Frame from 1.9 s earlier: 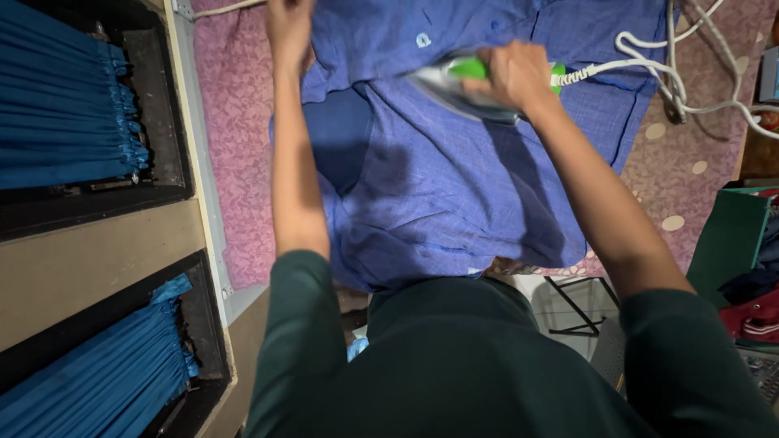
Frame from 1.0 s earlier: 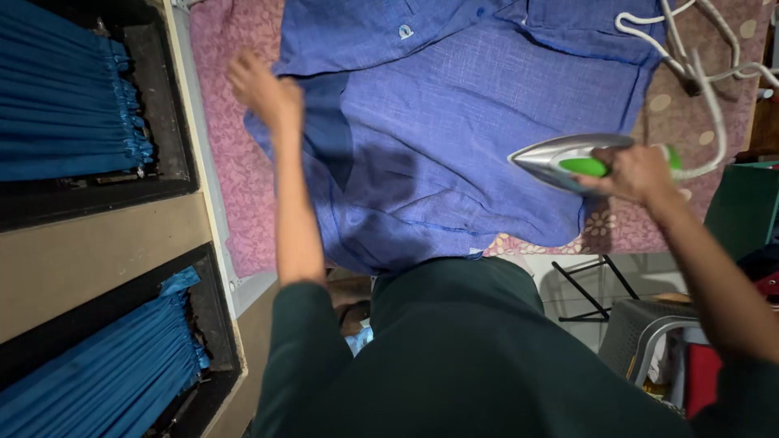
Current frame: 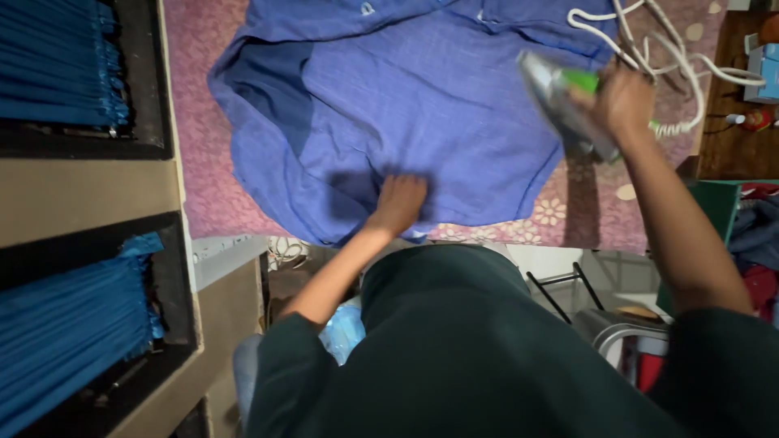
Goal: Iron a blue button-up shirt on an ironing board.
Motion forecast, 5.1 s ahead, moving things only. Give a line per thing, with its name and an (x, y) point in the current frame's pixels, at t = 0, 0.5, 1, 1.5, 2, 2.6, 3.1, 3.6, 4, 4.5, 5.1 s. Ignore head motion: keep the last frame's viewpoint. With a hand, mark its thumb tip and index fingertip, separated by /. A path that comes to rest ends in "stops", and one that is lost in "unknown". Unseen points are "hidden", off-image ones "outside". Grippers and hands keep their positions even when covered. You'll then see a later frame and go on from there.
blue button-up shirt: (408, 97) (419, 95) (419, 78) (428, 67) (407, 70) (397, 63) (408, 74) (403, 67) (405, 69) (388, 59) (405, 54)
green and white corded iron: (575, 103) (591, 83) (564, 62) (462, 27) outside outside (317, 6) (300, 43) (365, 38) (303, 53) (577, 108)
left hand: (420, 205)/(425, 196) (509, 221)/(509, 213) (408, 110)/(397, 84) (366, 54)/(347, 31) (306, 22)/outside (258, 46)/(230, 21) (235, 64)/(231, 69) (236, 69)/(235, 72) (233, 67)/(232, 72) (245, 54)/(209, 31) (470, 186)/(483, 178)
right hand: (563, 96)/(594, 89) (571, 68)/(601, 61) (532, 45)/(548, 20) (439, 11)/outside outside outside (315, 2)/outside (299, 61)/(299, 37) (378, 44)/(382, 20) (304, 76)/(308, 51) (574, 109)/(588, 90)

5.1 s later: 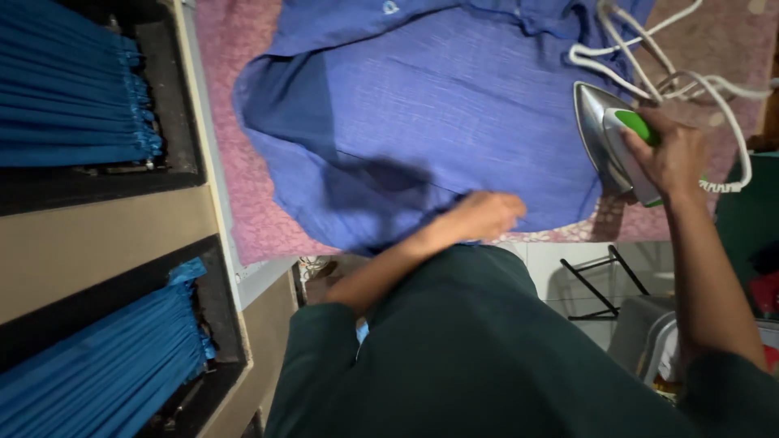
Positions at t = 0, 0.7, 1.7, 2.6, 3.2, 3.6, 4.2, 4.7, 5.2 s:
blue button-up shirt: (432, 97) (471, 81) (463, 69) (472, 68) (454, 84) (442, 84) (440, 58) (436, 70) (437, 92)
green and white corded iron: (627, 144) (616, 110) (765, 15) stops
left hand: (510, 222)/(523, 213) (549, 101)/(542, 108) (413, 5)/outside (398, 36)/(394, 16) (411, 12)/outside outside outside (500, 26)/outside (362, 61)/(345, 73)
right hand: (617, 135)/(631, 114) (572, 110)/(582, 85) outside outside (648, 44)/(648, 27) (633, 8)/(633, 7) outside outside (580, 134)/(581, 108)

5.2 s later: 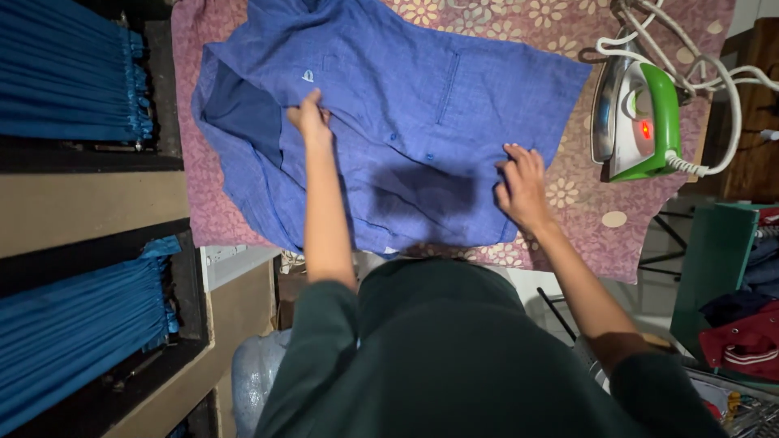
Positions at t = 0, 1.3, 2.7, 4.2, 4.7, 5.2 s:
blue button-up shirt: (377, 128) (367, 140) (392, 98) (392, 98) (396, 87) (392, 87)
green and white corded iron: (637, 122) (637, 122) (567, 102) outside outside (344, 9)
left hand: (315, 87)/(300, 95) (259, 63)/(234, 42) (461, 92)/(458, 53) outside outside (277, 3)/(258, 3)
right hand: (498, 189)/(499, 164) (534, 103)/(539, 81) (561, 86)/(586, 89) outside outside (343, 4)/outside

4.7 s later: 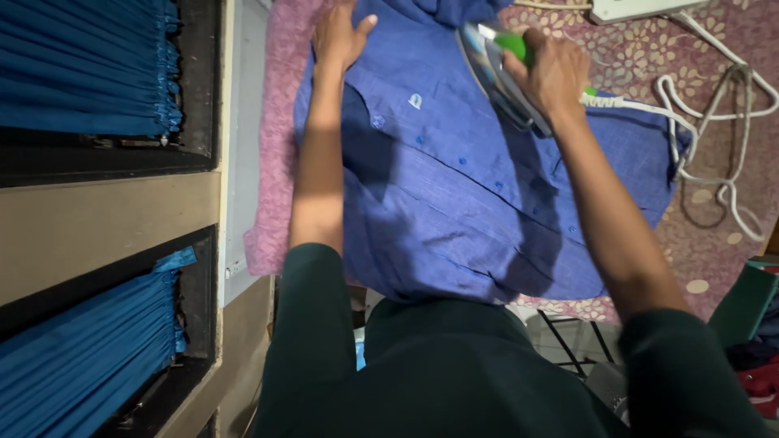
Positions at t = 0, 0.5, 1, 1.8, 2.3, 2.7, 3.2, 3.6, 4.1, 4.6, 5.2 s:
blue button-up shirt: (475, 158) (470, 157) (456, 150) (457, 159) (450, 149) (448, 151) (456, 154) (466, 162) (464, 157) (472, 157) (469, 161)
green and white corded iron: (514, 75) (454, 80) (399, 39) (436, 94) (392, 79) (384, 74) (486, 107) (455, 105) (502, 86) (483, 114) (482, 118)
left hand: (373, 13)/outside (354, 37)/(332, 32) (311, 55)/(299, 50) (370, 93)/(327, 55) (372, 115)/(343, 94) (369, 113)/(338, 98) (370, 113)/(353, 104) (367, 109)/(360, 108) (376, 110)/(363, 113) stops
right hand: (503, 61)/(524, 49) (438, 64)/(459, 47) (385, 19)/(411, 3) (419, 89)/(438, 73) (373, 74)/(394, 53) (364, 74)/(385, 54) (475, 103)/(490, 84) (437, 124)/(436, 97) (485, 97)/(491, 75) (464, 135)/(462, 114) (463, 139)/(463, 115)

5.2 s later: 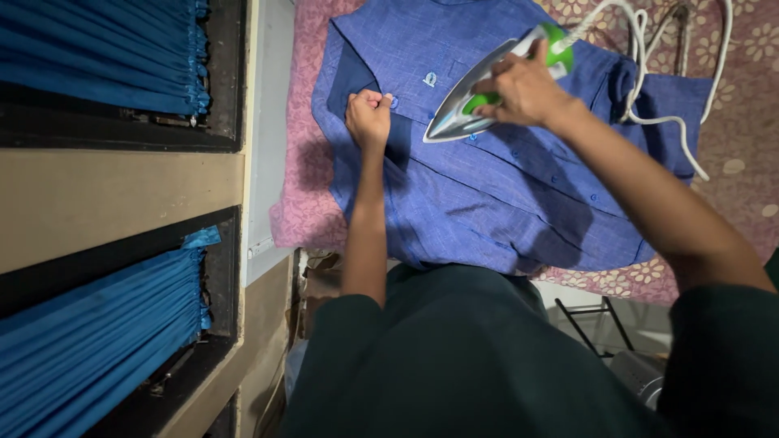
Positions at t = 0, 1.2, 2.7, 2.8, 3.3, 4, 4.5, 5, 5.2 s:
green and white corded iron: (497, 91) (582, 91) (614, 119) (635, 126) (678, 179) outside (755, 186) outside outside
left hand: (390, 94)/(379, 99) (436, 98)/(420, 62) (427, 13)/outside (462, 71)/(466, 55) (494, 140)/(519, 120) (469, 141)/(469, 106) (465, 145)/(471, 108) (459, 149)/(466, 108) (458, 149)/(466, 107)
right hand: (479, 113)/(477, 90) (541, 109)/(547, 92) (536, 142)/(550, 128) (555, 148)/(570, 131) (603, 189)/(618, 177) (598, 168)/(606, 149) (590, 159)/(593, 140) (605, 180)/(614, 164) (647, 208)/(658, 196)

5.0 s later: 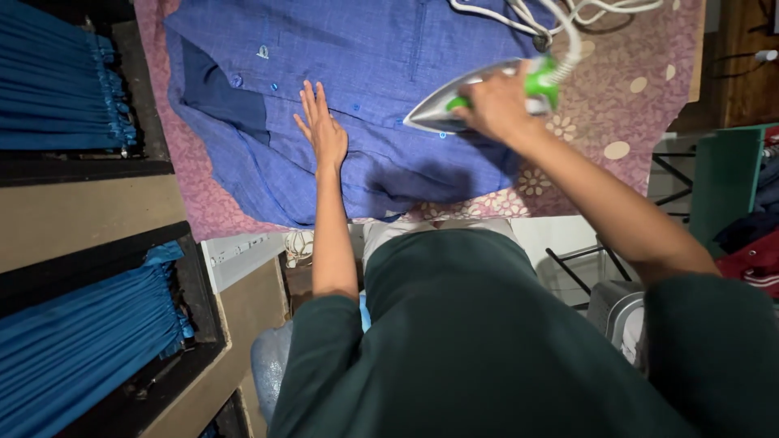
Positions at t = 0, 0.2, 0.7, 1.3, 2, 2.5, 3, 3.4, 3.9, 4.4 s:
blue button-up shirt: (347, 95) (347, 95) (347, 95) (347, 95) (363, 106) (348, 101) (328, 32) (311, 32) (337, 68) (345, 83)
green and white corded iron: (481, 100) (534, 115) (516, 30) outside (542, 11) (501, 12) stops
left hand: (330, 121)/(317, 80) (328, 121)/(315, 80) (326, 118)/(311, 77) (293, 66)/(294, 50) (201, 6)/outside outside outside (185, 107)/(151, 99) (198, 130)/(197, 121) (227, 169)/(214, 160)
right hand: (456, 113)/(463, 95) (502, 129)/(514, 115) (504, 32)/(521, 23) (455, 26)/(470, 9) (601, 4)/outside (494, 64)/(537, 44) unknown

